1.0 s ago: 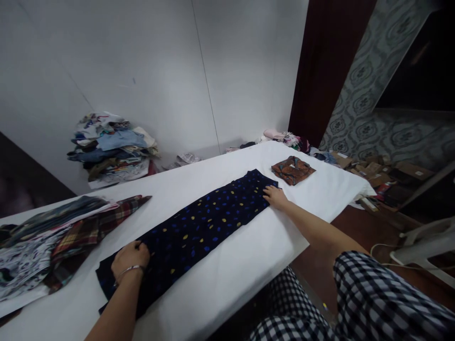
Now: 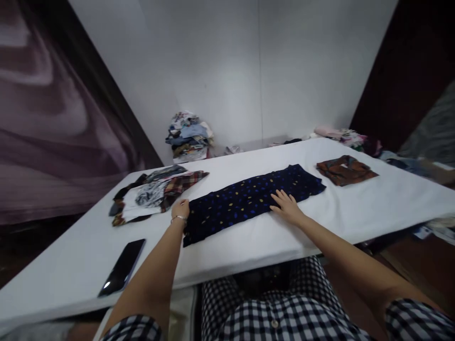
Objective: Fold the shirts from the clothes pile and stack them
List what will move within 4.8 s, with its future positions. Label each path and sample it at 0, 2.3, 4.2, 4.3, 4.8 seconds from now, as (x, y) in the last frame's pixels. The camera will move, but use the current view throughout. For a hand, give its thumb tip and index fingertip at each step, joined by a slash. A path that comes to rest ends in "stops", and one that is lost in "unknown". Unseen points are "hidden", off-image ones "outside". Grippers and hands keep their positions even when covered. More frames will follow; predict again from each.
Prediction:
navy shirt with blue and yellow dots: (249, 199) (263, 196) (271, 190) (272, 190) (276, 188)
right hand: (271, 206)/(271, 195) (219, 216)/(220, 207) (242, 186)/(233, 189) (245, 185)/(235, 188) (258, 191)/(257, 187)

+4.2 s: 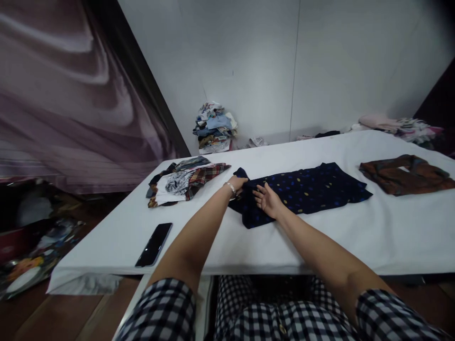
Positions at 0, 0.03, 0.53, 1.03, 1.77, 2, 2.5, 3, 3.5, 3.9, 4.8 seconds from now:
navy shirt with blue and yellow dots: (299, 191) (300, 191) (304, 190) (303, 192) (302, 191) (302, 191) (301, 190) (299, 192) (294, 191) (289, 194) (308, 193)
left hand: (249, 179)/(247, 181) (254, 177)/(251, 180) (246, 191)/(240, 191) (253, 194)/(247, 196) (250, 192)/(250, 195) (248, 187)/(246, 191) (248, 175)/(248, 179) (240, 180)/(238, 180) (251, 193)/(242, 191) (247, 193)/(244, 190) (298, 168)/(290, 164)
right hand: (265, 183)/(255, 185) (269, 182)/(257, 184) (282, 191)/(281, 185) (264, 196)/(263, 186) (264, 181)/(265, 174) (268, 178)/(268, 171) (263, 176)/(262, 170) (272, 174)/(271, 171) (272, 201)/(270, 191) (261, 214)/(258, 201) (337, 180)/(317, 182)

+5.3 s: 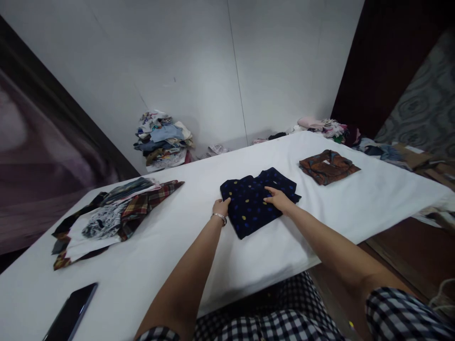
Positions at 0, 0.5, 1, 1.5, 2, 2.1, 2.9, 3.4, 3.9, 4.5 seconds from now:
navy shirt with blue and yellow dots: (257, 199) (254, 201) (256, 202) (254, 203) (254, 203) (254, 202) (253, 201) (250, 205) stops
left hand: (230, 197)/(224, 199) (225, 203)/(218, 201) (228, 187)/(223, 181) (221, 188)/(221, 186) (220, 191)/(213, 191) (222, 193)/(218, 196) (231, 203)/(228, 204) (229, 210)/(227, 207) (227, 192)/(222, 184) (242, 190)/(243, 183)
right hand: (264, 199)/(262, 187) (259, 201)/(261, 189) (264, 202)/(266, 196) (252, 220)/(257, 218) (263, 211)/(266, 202) (258, 205)/(263, 195) (247, 208)/(248, 196) (274, 202)/(274, 198) (271, 220)/(268, 222) (254, 214)/(259, 221)

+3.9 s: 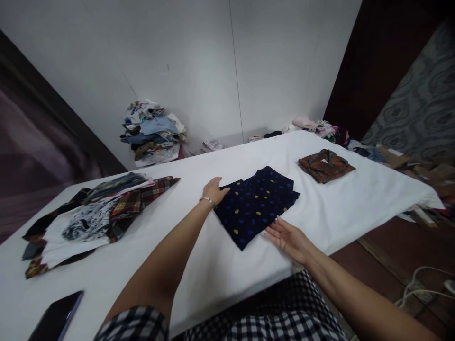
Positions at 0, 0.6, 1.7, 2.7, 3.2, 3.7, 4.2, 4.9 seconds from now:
navy shirt with blue and yellow dots: (255, 204) (255, 205) (249, 211) (253, 211) (253, 212) (253, 211) (254, 216) (239, 203)
left hand: (229, 190)/(223, 181) (243, 188)/(244, 181) (234, 238)/(233, 235) (226, 204)/(225, 209) (229, 205)/(226, 203) (233, 208)/(228, 209) (232, 214)/(229, 215) (220, 208)/(208, 202)
right hand: (277, 218)/(273, 220) (259, 212)/(262, 219) (286, 222)/(275, 219) (277, 202)/(276, 202) (275, 203)/(274, 203) (275, 205)/(273, 201) (274, 207)/(272, 199) (261, 195)/(260, 186)

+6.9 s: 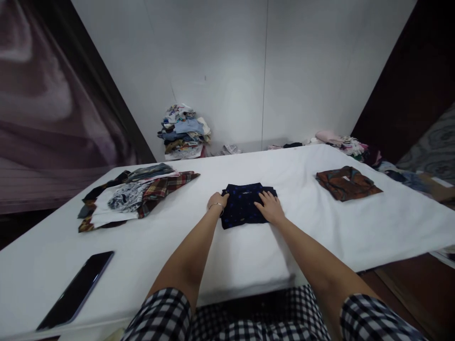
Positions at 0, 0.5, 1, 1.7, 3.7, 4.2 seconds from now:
left hand: (228, 193)/(222, 196) (240, 202)/(231, 195) (237, 201)/(230, 195) (235, 202)/(230, 196) stops
right hand: (256, 202)/(259, 193) (258, 197)/(260, 191) (271, 190)/(271, 183) (249, 204)/(250, 195) unknown

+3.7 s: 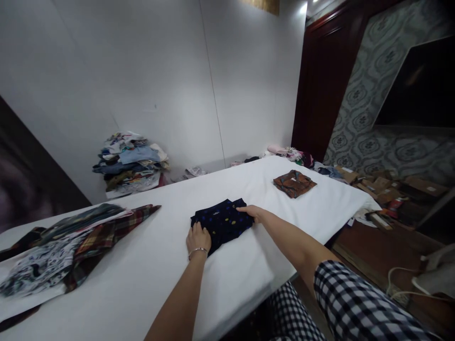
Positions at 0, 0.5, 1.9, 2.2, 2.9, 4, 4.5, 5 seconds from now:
navy shirt with blue and yellow dots: (222, 224) (224, 223) (223, 224) (228, 226) (229, 224) (227, 225) (226, 226) (232, 216)
left hand: (203, 229)/(199, 223) (204, 229)/(201, 223) (192, 225)/(195, 222) (187, 228)/(190, 226) (202, 224)/(200, 224) (206, 223)/(200, 220) (205, 222)/(203, 224) (190, 221)/(195, 225)

